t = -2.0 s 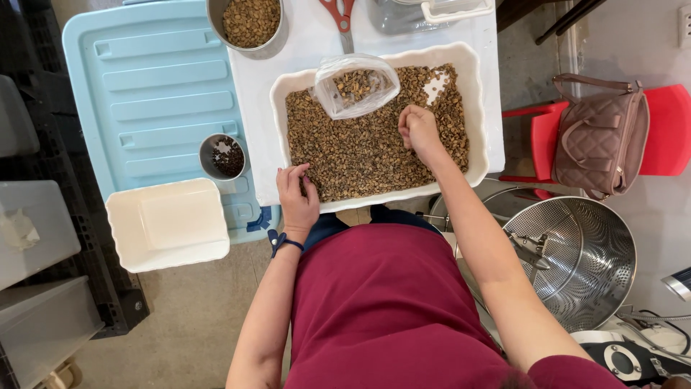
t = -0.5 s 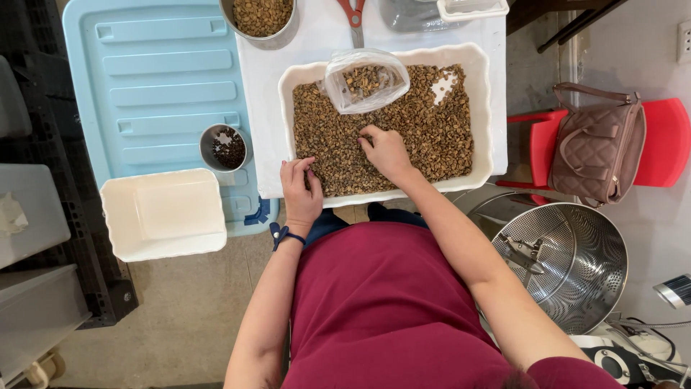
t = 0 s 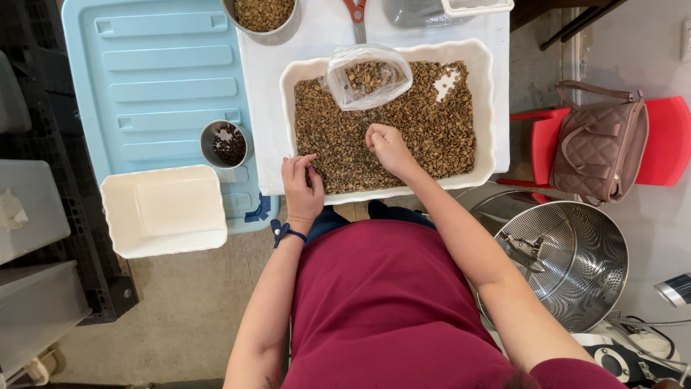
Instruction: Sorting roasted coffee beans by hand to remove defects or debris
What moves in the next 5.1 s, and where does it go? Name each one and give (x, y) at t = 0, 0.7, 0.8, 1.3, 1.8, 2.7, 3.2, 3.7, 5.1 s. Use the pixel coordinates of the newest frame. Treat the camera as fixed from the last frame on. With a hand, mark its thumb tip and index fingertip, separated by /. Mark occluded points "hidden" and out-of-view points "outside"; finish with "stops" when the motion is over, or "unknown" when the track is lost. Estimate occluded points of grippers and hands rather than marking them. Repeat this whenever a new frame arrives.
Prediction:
small handful of coffee beans: (373, 138) (350, 148) (351, 148) (363, 145) (352, 178) (412, 140) (387, 159) (415, 158) (391, 148)
right hand: (374, 138)/(366, 149) (351, 151)/(346, 148) (351, 150)/(348, 148) (365, 147)/(359, 152) (357, 179)/(351, 180) (415, 145)/(408, 144) (391, 161)/(384, 161) (418, 164)/(410, 159) (392, 151)/(389, 147)

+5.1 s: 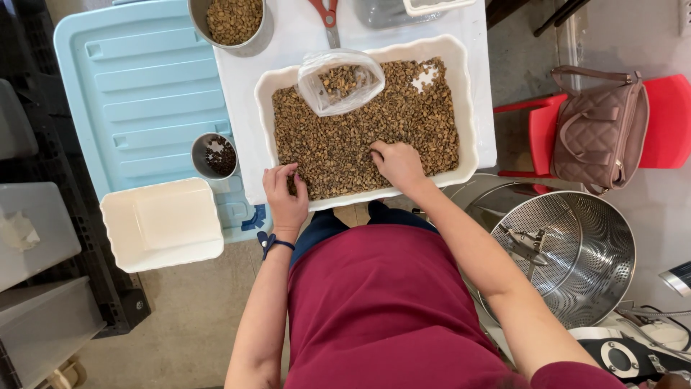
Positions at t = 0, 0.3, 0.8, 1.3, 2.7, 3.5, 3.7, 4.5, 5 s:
left hand: (294, 176)/(297, 165) (295, 175)/(297, 164) (294, 177)/(297, 164) (292, 176)/(297, 164) (347, 184)/(352, 172) (350, 182)/(354, 174) (337, 181)/(339, 165) (308, 174)/(313, 164) (303, 172)/(308, 164)
right hand: (374, 154)/(372, 150) (378, 152)/(377, 151) (379, 151)/(375, 147) (377, 152)/(375, 150) outside (312, 130)/(302, 111) (379, 146)/(375, 137) (429, 104)/(426, 101) (424, 109)/(427, 112)

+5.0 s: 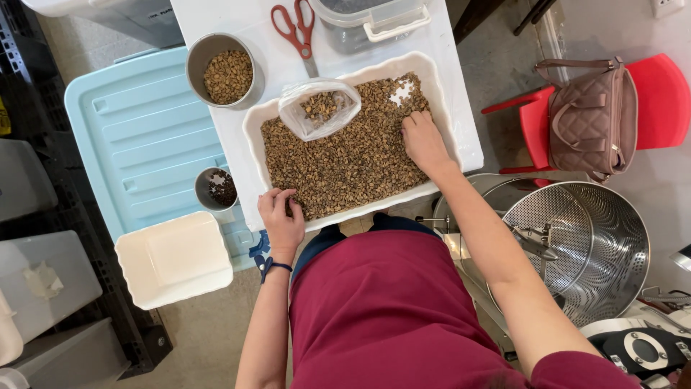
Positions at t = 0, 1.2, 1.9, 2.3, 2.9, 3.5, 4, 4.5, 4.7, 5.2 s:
small handful of coffee beans: (407, 120) (367, 115) (390, 101) (386, 96) (368, 96) (369, 114) (376, 178) (361, 130) (362, 131) (378, 127)
right hand: (403, 129)/(406, 131) (366, 119)/(362, 113) (396, 99)/(385, 109) (389, 95)/(380, 95) (365, 100)/(361, 93) (371, 121)/(364, 118) (377, 182)/(379, 180) (359, 132)/(358, 128) (359, 134)/(358, 132) (377, 128)/(375, 129)

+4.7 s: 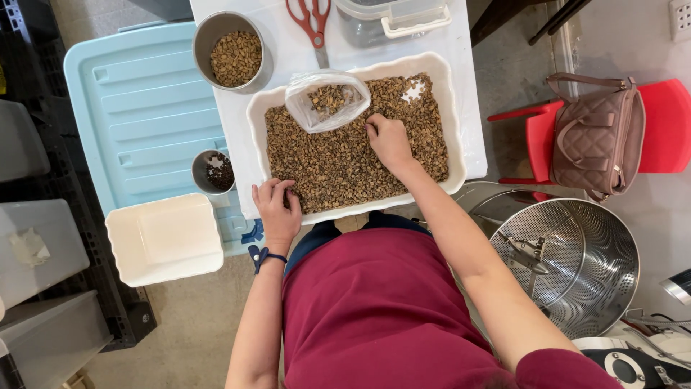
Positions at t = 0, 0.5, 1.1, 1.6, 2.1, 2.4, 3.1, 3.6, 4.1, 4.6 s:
small handful of coffee beans: (370, 124) (388, 121) (403, 125) (414, 140) (400, 151) (398, 145) (397, 147) (393, 146) (387, 128) (368, 122)
right hand: (368, 127)/(366, 125) (387, 121)/(385, 122) (402, 124)/(401, 128) (416, 140)/(407, 148) (402, 152)/(399, 150) (402, 144)/(396, 148) (400, 148)/(391, 148) (391, 150)/(388, 150) (388, 131)/(379, 136) (365, 125)/(362, 122)

